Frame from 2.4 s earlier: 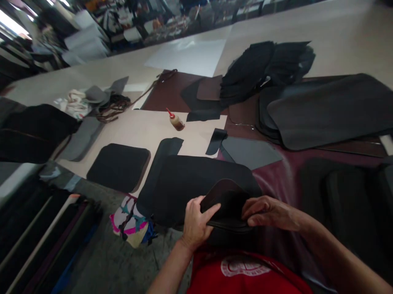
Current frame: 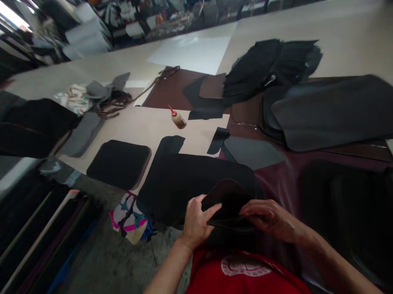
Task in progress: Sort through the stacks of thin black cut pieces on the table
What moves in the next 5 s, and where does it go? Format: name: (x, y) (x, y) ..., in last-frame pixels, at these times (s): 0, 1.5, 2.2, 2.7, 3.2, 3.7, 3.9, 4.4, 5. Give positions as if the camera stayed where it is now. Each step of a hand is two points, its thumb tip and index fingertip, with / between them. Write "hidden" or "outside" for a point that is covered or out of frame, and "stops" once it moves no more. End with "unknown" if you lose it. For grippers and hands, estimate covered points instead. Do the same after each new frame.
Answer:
right hand: (249, 217)/(241, 219) (238, 191)/(235, 189) (251, 233)/(242, 227) (241, 204)/(240, 208) (250, 217)/(246, 214) (249, 217)/(245, 220) (247, 217)/(246, 220) (245, 209)/(243, 212) (237, 194)/(236, 195)

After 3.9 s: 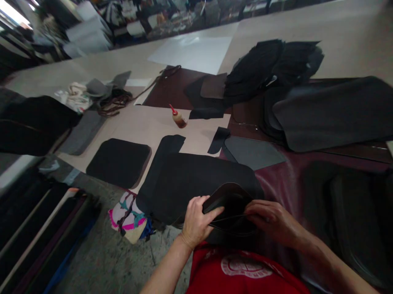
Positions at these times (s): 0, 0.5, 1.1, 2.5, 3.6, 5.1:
right hand: (248, 216)/(246, 220) (246, 209)/(243, 212) (238, 194)/(237, 195) (250, 213)/(246, 216) (253, 220)/(244, 216) unknown

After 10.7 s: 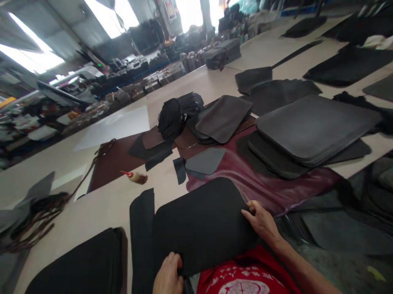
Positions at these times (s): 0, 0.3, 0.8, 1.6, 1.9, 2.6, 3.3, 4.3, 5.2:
stack of black rounded cut pieces: (204, 225) (205, 223) (202, 223) (201, 225) (188, 226) (183, 227) (185, 220) (190, 216) (190, 219)
left hand: (172, 281)/(180, 267) (192, 249)/(190, 240) (191, 238)/(189, 228) (191, 240)/(190, 230) (195, 259)/(190, 231) (202, 251)/(180, 227) (213, 234)/(187, 218) (219, 242)/(201, 219) (222, 240)/(203, 219)
right hand: (244, 210)/(247, 207) (253, 214)/(254, 212) (253, 222)/(256, 220) (236, 218)/(232, 216) (210, 203)/(208, 205) (198, 198)/(197, 199) (197, 199)/(199, 200) (183, 185)/(192, 190) (196, 188)/(198, 187)

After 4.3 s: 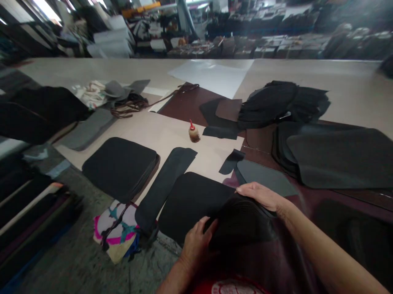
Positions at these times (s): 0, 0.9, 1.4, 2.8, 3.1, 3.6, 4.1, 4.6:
right hand: (238, 189)/(239, 200) (246, 204)/(245, 203) (247, 199)/(244, 199) (252, 202)/(247, 201) (251, 202)/(248, 201) (249, 202)/(247, 204) stops

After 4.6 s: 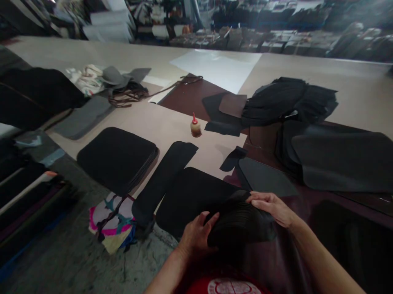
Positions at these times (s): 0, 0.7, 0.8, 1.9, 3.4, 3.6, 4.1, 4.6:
right hand: (251, 201)/(247, 204) (252, 204)/(248, 204) (250, 204)/(247, 205) (249, 205)/(247, 208) (250, 208)/(246, 209) (251, 209)/(249, 214) (251, 212)/(247, 214) (251, 213)/(248, 215)

